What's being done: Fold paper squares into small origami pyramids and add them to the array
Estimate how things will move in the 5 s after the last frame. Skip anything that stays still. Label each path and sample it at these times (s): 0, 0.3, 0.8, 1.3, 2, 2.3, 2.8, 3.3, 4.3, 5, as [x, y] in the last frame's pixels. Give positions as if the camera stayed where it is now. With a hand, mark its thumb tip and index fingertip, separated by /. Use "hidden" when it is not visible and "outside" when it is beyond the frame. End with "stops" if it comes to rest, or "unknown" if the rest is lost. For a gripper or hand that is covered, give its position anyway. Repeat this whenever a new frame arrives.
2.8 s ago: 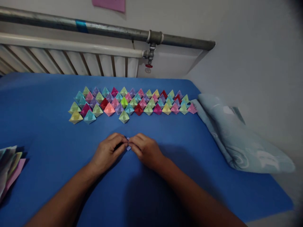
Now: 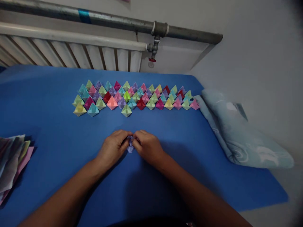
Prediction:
left hand: [128, 139]/[133, 138] [127, 139]/[131, 140] [128, 136]/[134, 133] [128, 139]/[130, 137] [127, 144]/[130, 142] stops
right hand: [133, 139]/[134, 143] [133, 138]/[133, 141] [132, 153]/[130, 150] [138, 143]/[134, 145] [136, 144]/[131, 147] [135, 140]/[132, 136] [136, 141]/[135, 143] [134, 138]/[135, 140] [134, 142]/[135, 140] [134, 139]/[134, 141]

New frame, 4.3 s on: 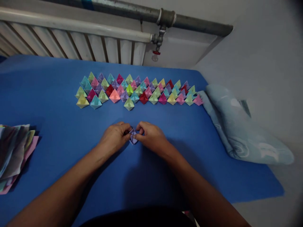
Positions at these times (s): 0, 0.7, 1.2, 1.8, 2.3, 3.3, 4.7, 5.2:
left hand: [130, 134]/[131, 134] [130, 134]/[131, 135] [131, 132]/[130, 136] [130, 133]/[129, 138] [132, 132]/[132, 134] [126, 123]/[126, 122] [131, 134]/[130, 136] [131, 133]/[130, 136]
right hand: [136, 135]/[137, 133] [137, 132]/[137, 134] [137, 131]/[137, 134] [137, 131]/[137, 133] [137, 133]/[138, 135] [143, 140]/[139, 143] [139, 133]/[139, 134] [138, 131]/[138, 134]

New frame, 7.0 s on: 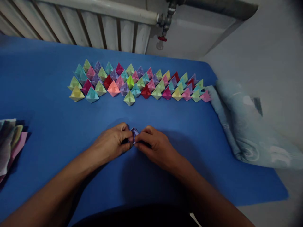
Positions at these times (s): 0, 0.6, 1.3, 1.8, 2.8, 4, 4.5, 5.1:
purple origami pyramid: [134, 136] [134, 136] [133, 136] [134, 136] [133, 135] [132, 135] [136, 131] [133, 122]
left hand: [130, 143]/[131, 144] [129, 143]/[131, 144] [125, 139]/[127, 136] [130, 135]/[126, 136] [130, 131]/[129, 133] [125, 129]/[127, 128] [124, 128]/[125, 125] [135, 126]/[128, 113]
right hand: [137, 143]/[133, 143] [135, 142]/[136, 148] [143, 133]/[142, 135] [138, 134]/[138, 132] [137, 130]/[137, 133] [139, 134]/[138, 133] [140, 126]/[139, 128] [138, 122]/[143, 124]

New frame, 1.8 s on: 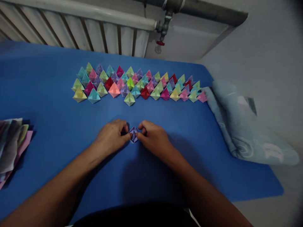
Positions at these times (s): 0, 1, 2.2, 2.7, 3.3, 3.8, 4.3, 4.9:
purple origami pyramid: [134, 134] [133, 134] [132, 134] [136, 130] [133, 121] [134, 127] [136, 133] [136, 137]
left hand: [130, 134]/[126, 134] [130, 129]/[130, 132] [126, 128]/[128, 127] [124, 127]/[126, 124] [135, 124]/[128, 112] [138, 124]/[136, 120] [141, 131]/[140, 129] [142, 136]/[139, 138]
right hand: [138, 132]/[138, 131] [137, 128]/[136, 132] [139, 133]/[138, 131] [140, 125]/[139, 127] [138, 121]/[142, 122] [145, 119]/[145, 121] [140, 127]/[138, 128] [141, 130]/[137, 133]

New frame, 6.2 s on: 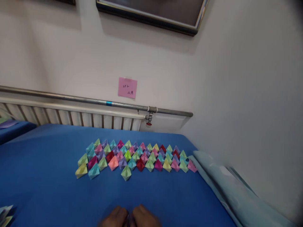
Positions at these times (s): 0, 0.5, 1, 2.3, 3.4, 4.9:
purple origami pyramid: hidden hidden outside outside outside [102, 174]

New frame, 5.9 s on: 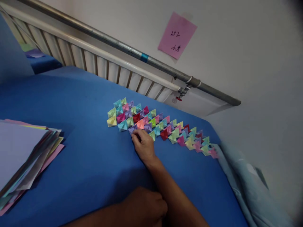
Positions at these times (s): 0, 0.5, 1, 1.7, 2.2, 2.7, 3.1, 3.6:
left hand: [159, 218]/[159, 215] [158, 217]/[158, 216] [158, 216]/[158, 216] [155, 212]/[156, 214] [156, 214]/[156, 216] [157, 214]/[157, 216] [162, 225]/[157, 222] [158, 213]/[156, 210]
right hand: [134, 134]/[131, 135] [133, 134]/[130, 135] [133, 133]/[130, 135] [134, 143]/[131, 144] [132, 141]/[130, 137] [132, 140]/[130, 137] [131, 153]/[126, 152] [155, 180]/[150, 178]

